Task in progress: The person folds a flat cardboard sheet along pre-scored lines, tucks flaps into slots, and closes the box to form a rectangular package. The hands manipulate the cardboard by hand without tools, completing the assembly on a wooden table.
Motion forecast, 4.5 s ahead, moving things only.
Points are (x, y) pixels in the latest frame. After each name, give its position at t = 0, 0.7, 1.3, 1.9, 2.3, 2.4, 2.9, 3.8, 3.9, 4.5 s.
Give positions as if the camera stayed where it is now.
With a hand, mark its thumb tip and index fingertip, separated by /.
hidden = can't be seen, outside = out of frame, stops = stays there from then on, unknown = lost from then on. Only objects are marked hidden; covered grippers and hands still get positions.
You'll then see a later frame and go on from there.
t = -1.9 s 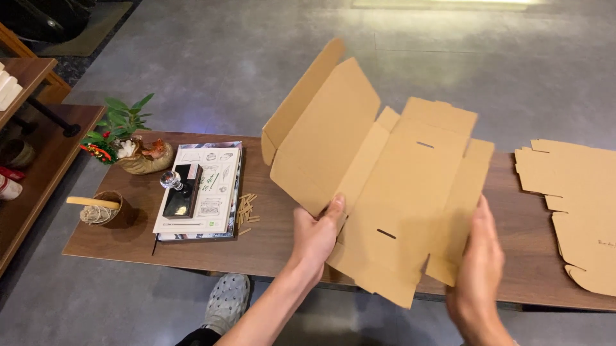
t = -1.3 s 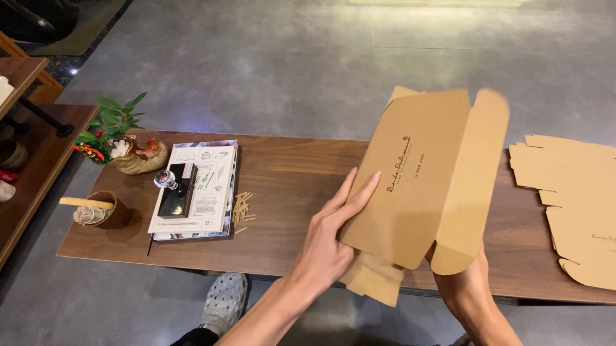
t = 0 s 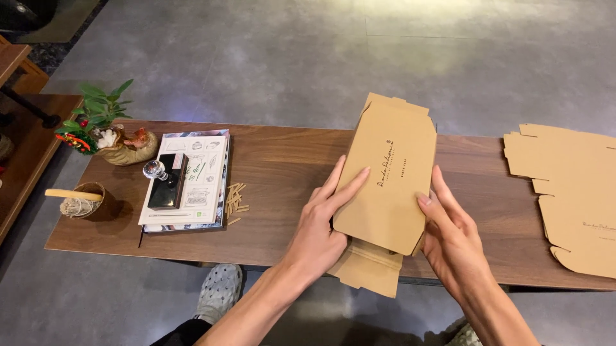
brown cardboard mailer box: (387, 187) (387, 183) (382, 184) (362, 172) (362, 165) (369, 166) (366, 144) (375, 131) (377, 131) (388, 136)
left hand: (332, 228)/(368, 169) (335, 221)/(369, 167) (329, 219)/(361, 161) (315, 159)/(312, 158) (314, 167)/(312, 156) (329, 161)/(327, 165) (343, 191)/(331, 189) (336, 175)/(331, 172) (329, 167)/(337, 163) (339, 173)/(351, 184)
right hand: (423, 198)/(435, 171) (420, 196)/(426, 166) (425, 194)/(435, 164) (421, 217)/(442, 152) (408, 205)/(425, 164) (410, 201)/(432, 159) (410, 208)/(452, 152) (420, 204)/(452, 157) (437, 210)/(452, 157) (418, 207)/(435, 168)

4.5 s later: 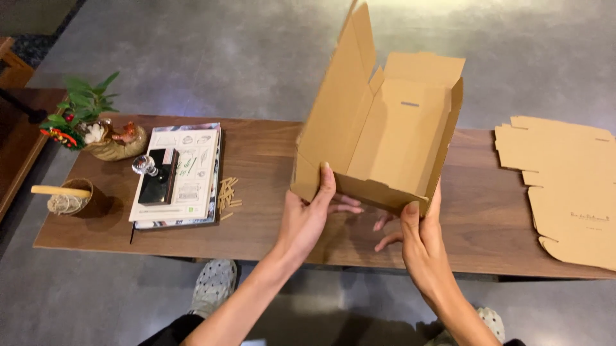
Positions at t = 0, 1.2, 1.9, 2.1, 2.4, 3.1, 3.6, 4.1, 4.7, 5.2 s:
brown cardboard mailer box: (380, 130) (414, 131) (400, 117) (399, 119) (411, 120) (423, 131) (402, 132) (376, 134) (403, 132) (415, 140)
left hand: (332, 167)/(344, 178) (358, 198)/(345, 152) (347, 176)/(343, 176) (350, 180)/(347, 180) (350, 185)/(349, 203) (360, 186)/(346, 176) (364, 191)/(349, 197) (365, 197)/(348, 201) (354, 183)/(331, 188) (364, 202)/(351, 204)
right hand: (410, 200)/(427, 161) (390, 217)/(398, 181) (388, 204)/(395, 191) (389, 208)/(430, 161) (389, 206)/(449, 155) (381, 208)/(407, 193) (394, 209)/(406, 186) (379, 213)/(391, 194) (368, 240)/(380, 197) (358, 242)/(368, 202)

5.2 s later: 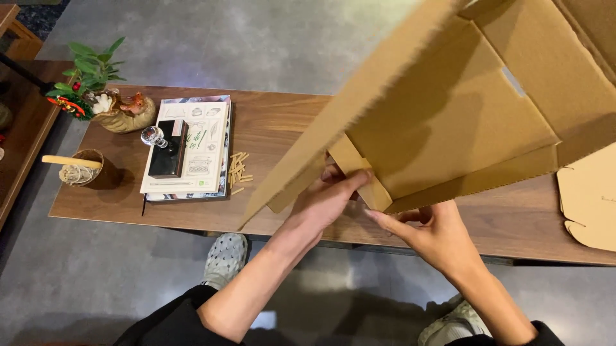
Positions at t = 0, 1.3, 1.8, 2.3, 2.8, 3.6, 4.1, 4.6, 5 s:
brown cardboard mailer box: (443, 111) (442, 110) (431, 111) (441, 101) (446, 95) (435, 104) (426, 99) stops
left hand: (383, 177)/(368, 179) (375, 175)/(364, 184) (364, 179)/(354, 187) (369, 172)/(352, 179) (375, 165)/(367, 160) (355, 170)/(353, 175) (345, 138)/(339, 145) (348, 144)/(338, 157) (350, 143)/(339, 161)
right hand: (373, 219)/(385, 179) (371, 224)/(384, 196) (367, 227)/(382, 196) (373, 219)/(384, 193) (378, 212)/(382, 201) (354, 206)/(366, 216) (360, 206)/(372, 226) (360, 208)/(373, 227) (361, 207)/(378, 230)

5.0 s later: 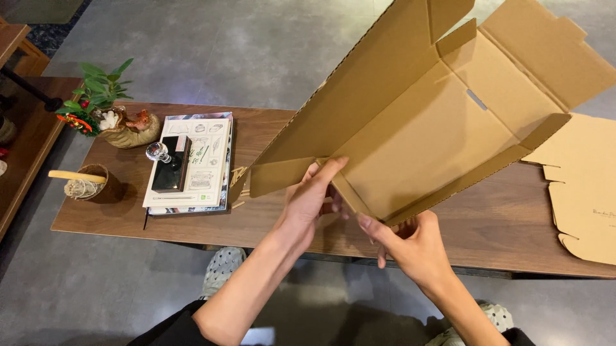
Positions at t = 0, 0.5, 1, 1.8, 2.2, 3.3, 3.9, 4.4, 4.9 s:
brown cardboard mailer box: (419, 120) (407, 119) (415, 116) (398, 121) (421, 151) (433, 158) (421, 137) (412, 129) (393, 134)
left hand: (347, 159)/(337, 176) (354, 178)/(331, 184) (360, 170)/(349, 171) (348, 166)/(350, 183) (335, 164)/(349, 179) (295, 127)/(324, 149) (377, 185)/(361, 157) (358, 183)/(348, 163) (361, 210)/(360, 183)
right hand: (359, 220)/(376, 243) (360, 213)/(378, 246) (359, 214)/(389, 252) (418, 202)/(416, 199) (493, 182)/(466, 171) (449, 198)/(429, 188) (416, 179)/(434, 163) (428, 178)/(420, 170) (401, 201)/(416, 168)

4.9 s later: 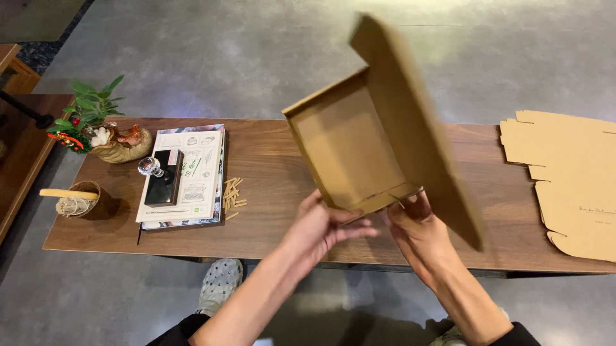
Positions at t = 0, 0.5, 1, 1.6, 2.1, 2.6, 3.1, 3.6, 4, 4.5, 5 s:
brown cardboard mailer box: (380, 139) (422, 121) (378, 140) (422, 156) (422, 161) (420, 166) (417, 184) (414, 187) (413, 187) (413, 186) (403, 196)
left hand: (352, 215)/(350, 188) (384, 230)/(369, 180) (395, 270)/(381, 212) (385, 288)/(379, 200) (373, 284)/(374, 187) (374, 285)/(380, 196) (375, 285)/(382, 182) (373, 284)/(382, 184) (368, 275)/(377, 177) (372, 275)/(381, 179) (374, 274)/(384, 179)
right hand: (391, 204)/(404, 172) (426, 169)/(402, 164) (400, 193)/(373, 198) (374, 219)/(364, 214) (374, 221)/(367, 216) (373, 219)/(368, 212) (372, 222)/(374, 213) (363, 214)/(371, 213) (372, 224)/(369, 214) (362, 217)/(370, 213) (369, 224)/(374, 213)

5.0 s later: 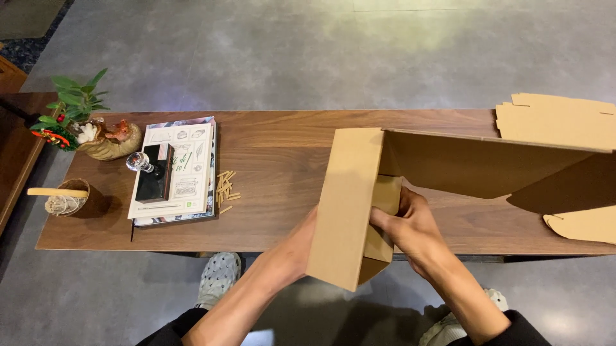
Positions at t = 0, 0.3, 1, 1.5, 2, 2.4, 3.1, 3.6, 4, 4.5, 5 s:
brown cardboard mailer box: (395, 183) (388, 184) (414, 185) (418, 182) (419, 166) (419, 167) (432, 158) (427, 142) (390, 117) (407, 124) (375, 115)
left hand: (367, 262)/(375, 166) (367, 259)/(375, 165) (365, 257)/(374, 153) (364, 258)/(374, 149) (372, 280)/(380, 203) (366, 278)/(375, 208) (377, 248)/(364, 227) (380, 218)/(364, 218) (378, 211)/(371, 209) (348, 185)/(325, 150) (325, 166)/(305, 123)
right hand: (361, 212)/(366, 201) (358, 212)/(365, 196) (371, 225)/(368, 214) (369, 224)/(371, 217) (369, 219)/(371, 215) (372, 216)/(371, 215) (379, 194)/(383, 189) (386, 183)/(379, 180) (401, 179)/(397, 164) (422, 165)/(410, 168) (445, 142)/(416, 150)

